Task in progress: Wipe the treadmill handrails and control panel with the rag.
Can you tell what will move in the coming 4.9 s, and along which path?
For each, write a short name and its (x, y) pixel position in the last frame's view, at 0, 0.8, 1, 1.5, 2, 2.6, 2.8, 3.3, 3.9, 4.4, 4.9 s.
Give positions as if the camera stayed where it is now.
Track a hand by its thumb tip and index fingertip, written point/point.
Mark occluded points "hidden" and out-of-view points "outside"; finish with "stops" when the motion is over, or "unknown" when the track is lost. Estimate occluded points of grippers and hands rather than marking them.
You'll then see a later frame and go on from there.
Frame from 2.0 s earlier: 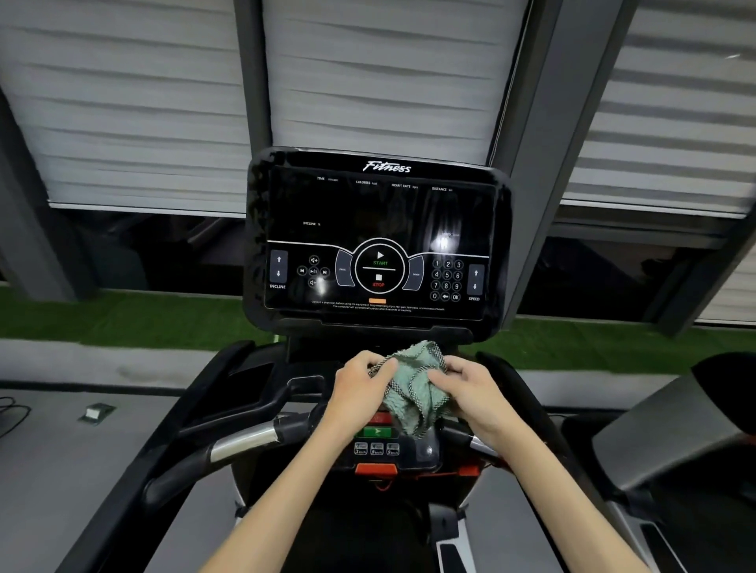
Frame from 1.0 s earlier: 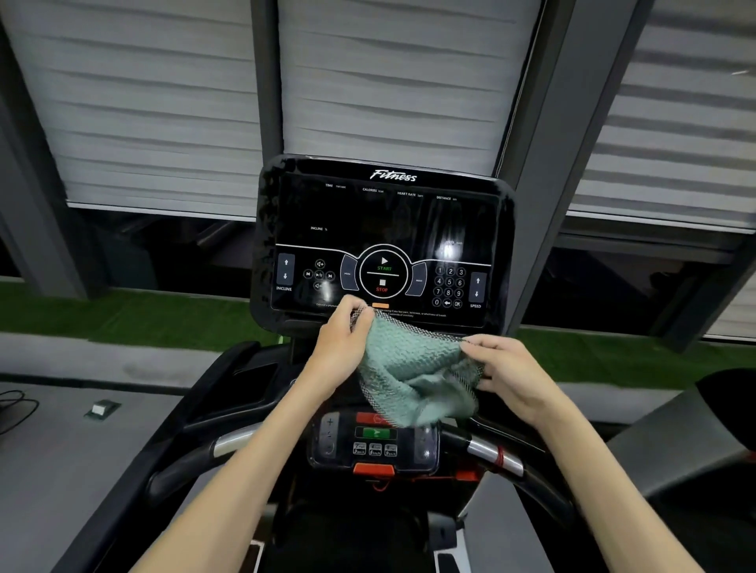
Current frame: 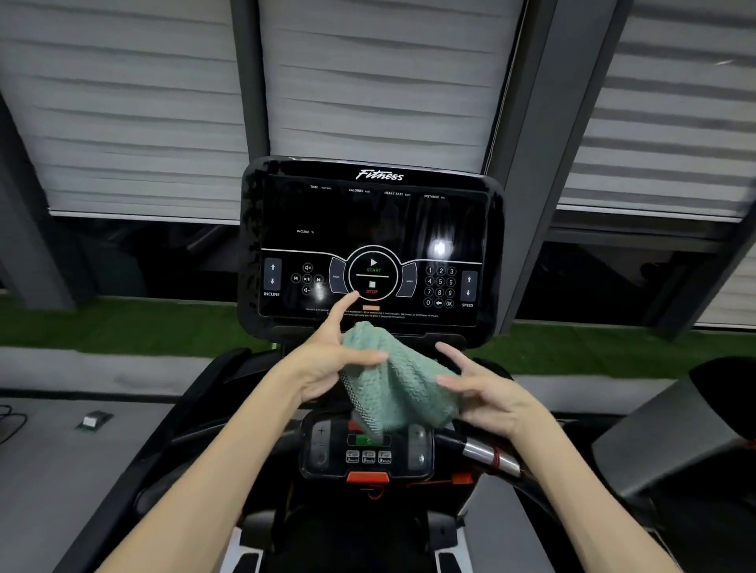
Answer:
green rag: (396, 380) (401, 379) (404, 386) (397, 368) (409, 406) (398, 417) (396, 440) (429, 443) (440, 443) (426, 477) (424, 471)
left hand: (390, 363)/(369, 293) (349, 355)/(336, 365) (382, 342)/(373, 368) (396, 339)/(399, 330) (400, 411)/(397, 393) (386, 406)/(379, 413) (384, 433)/(386, 433) (421, 449)/(421, 433) (351, 482)/(315, 399) (344, 479)/(319, 400) (342, 479)/(319, 398)
right hand: (431, 386)/(426, 348) (453, 367)/(464, 375) (424, 360)/(431, 369) (414, 366)/(414, 344) (415, 417)/(411, 389) (393, 419)/(387, 401) (411, 429)/(391, 417) (436, 454)/(445, 414) (439, 453)/(435, 424) (441, 516)/(424, 472) (432, 493)/(420, 461)

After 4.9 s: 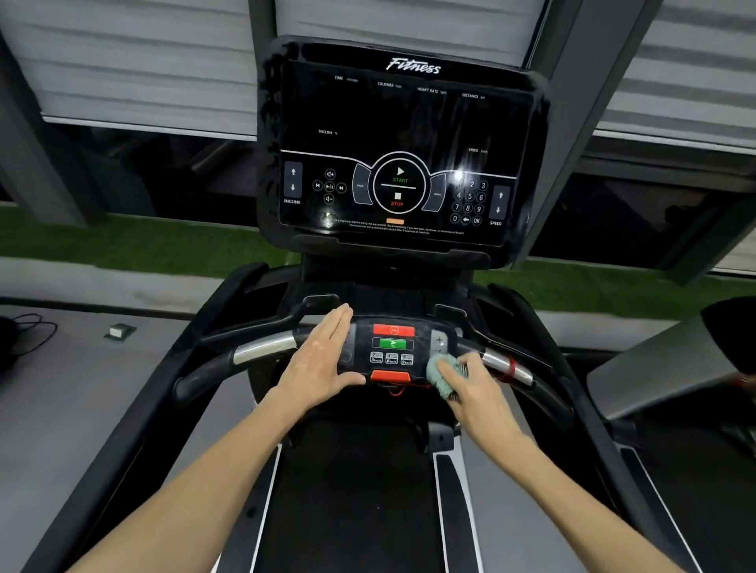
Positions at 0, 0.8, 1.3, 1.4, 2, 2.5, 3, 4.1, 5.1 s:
green rag: (443, 373) (433, 343) (429, 357) (432, 327) (422, 338) (413, 331) (401, 343) (376, 372) (354, 370)
left hand: (366, 376)/(344, 303) (363, 373)/(345, 306) (334, 359)/(301, 318) (333, 362)/(302, 318) (333, 363)/(301, 317) stops
right hand: (450, 392)/(440, 365) (446, 368)/(432, 336) (442, 387)/(426, 348) (444, 356)/(428, 321) (432, 368)/(418, 332) (420, 345)/(409, 321) (408, 376)/(396, 338) (394, 403)/(375, 370) (370, 400)/(353, 366)

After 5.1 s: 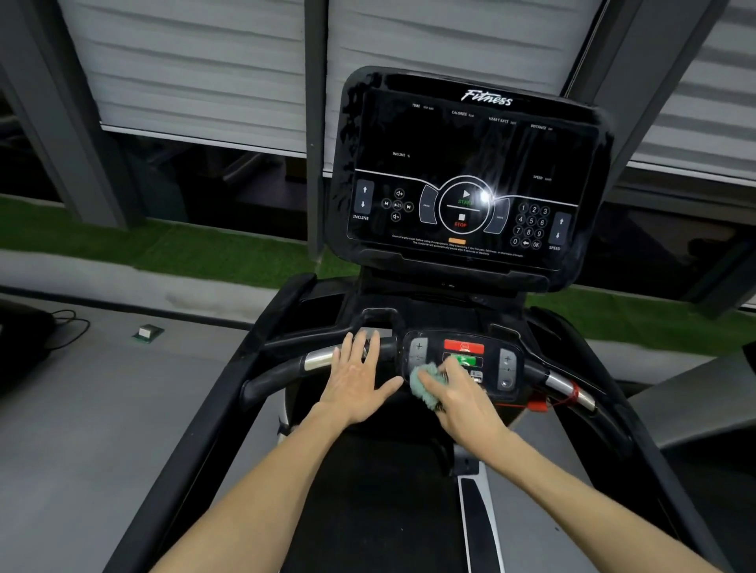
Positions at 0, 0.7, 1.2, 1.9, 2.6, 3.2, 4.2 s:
green rag: (424, 383) (414, 337) (410, 329) (399, 377) (402, 334) (414, 337) (394, 384)
left hand: (398, 373)/(372, 327) (400, 381)/(373, 327) (397, 390)/(373, 327) (393, 391)/(373, 328) (378, 393)/(371, 326) stops
right hand: (440, 413)/(424, 379) (430, 364)/(414, 338) (421, 352)/(409, 332) (421, 401)/(400, 372) (413, 357)/(403, 336) (428, 362)/(413, 332) (414, 412)/(399, 380)

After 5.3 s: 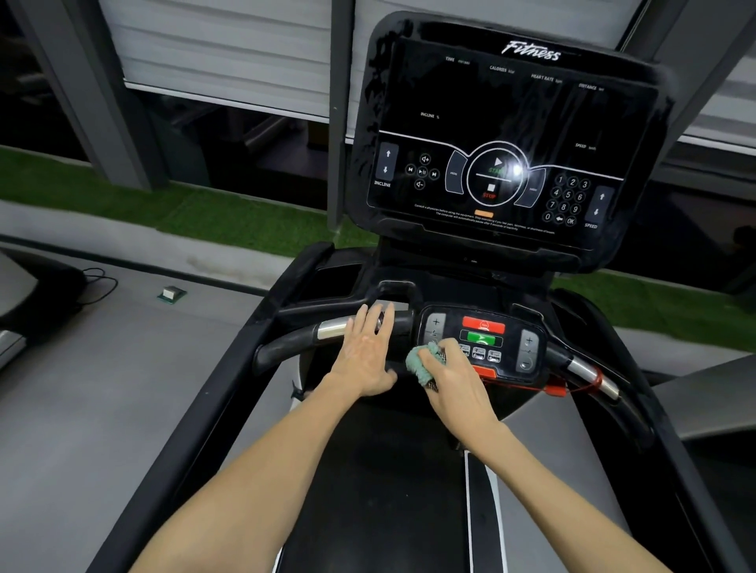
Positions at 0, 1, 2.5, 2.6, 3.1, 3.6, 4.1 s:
green rag: (422, 362) (414, 314) (502, 382) (484, 377) (475, 378) (449, 366) (481, 377)
left hand: (394, 369)/(387, 299) (390, 369)/(387, 300) (420, 359)/(387, 300) (420, 358)/(387, 301) (418, 355)/(388, 301) (407, 339)/(388, 303) (401, 335)/(387, 303)
right hand: (427, 389)/(422, 358) (417, 333)/(418, 312) (512, 413)/(499, 377) (495, 404)/(482, 373) (487, 410)/(475, 374) (463, 398)/(450, 367) (495, 406)/(481, 376)

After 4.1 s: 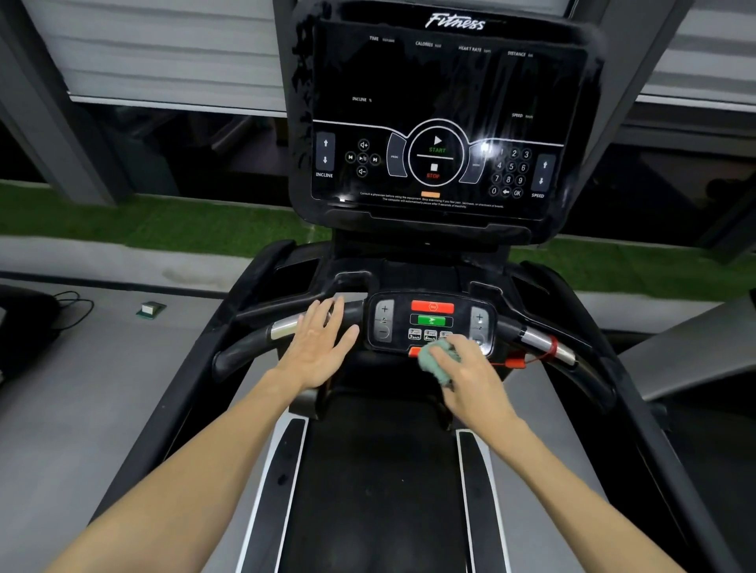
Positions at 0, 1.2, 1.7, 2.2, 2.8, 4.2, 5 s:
green rag: (436, 359) (454, 318) (397, 286) (381, 285) (390, 286) (406, 277) (406, 283)
left hand: (352, 326)/(338, 296) (408, 308)/(398, 278) (404, 292)/(399, 275) (386, 291)/(386, 274) (399, 284)/(389, 287) (417, 276)/(414, 288) (404, 283)/(408, 290)
right hand: (452, 386)/(436, 358) (456, 313)/(442, 305) (516, 313)/(508, 304) (515, 314)/(509, 338) (520, 312)/(507, 333) (436, 208)/(436, 177) (437, 207)/(435, 177)

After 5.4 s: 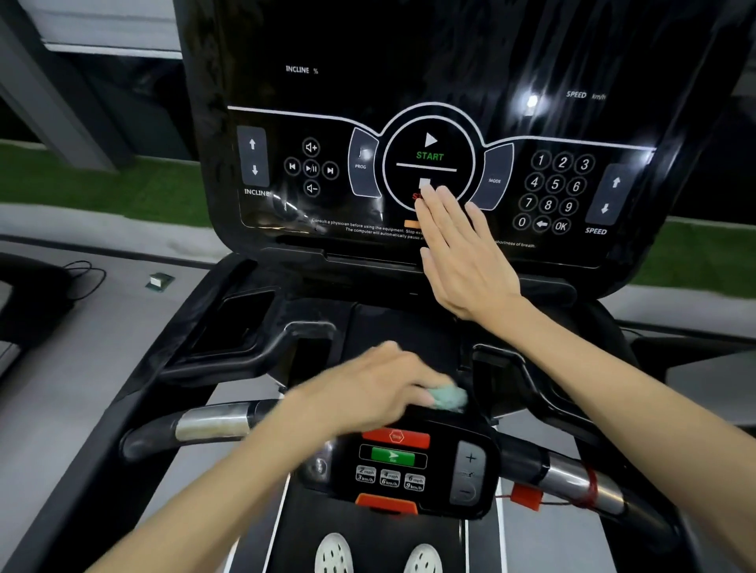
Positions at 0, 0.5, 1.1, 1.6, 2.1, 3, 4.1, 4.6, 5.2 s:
green rag: (445, 397) (441, 395) (496, 409) (504, 417) (385, 385) (461, 396) (461, 385) (387, 391) (320, 432)
left hand: (435, 390)/(452, 399) (427, 384)/(435, 396) (488, 401)/(506, 403) (496, 405)/(508, 398) (377, 386)/(401, 381) (452, 396)/(471, 387) (354, 442)/(358, 400) (258, 454)/(238, 388) (264, 464)/(245, 389)
right hand: (427, 247)/(426, 198) (427, 246)/(428, 195) (429, 247)/(427, 197) (430, 247)/(426, 198) (429, 247)/(427, 197) (432, 248)/(427, 202) (452, 399)/(465, 348) (378, 418)/(387, 381) (323, 478)/(314, 435)

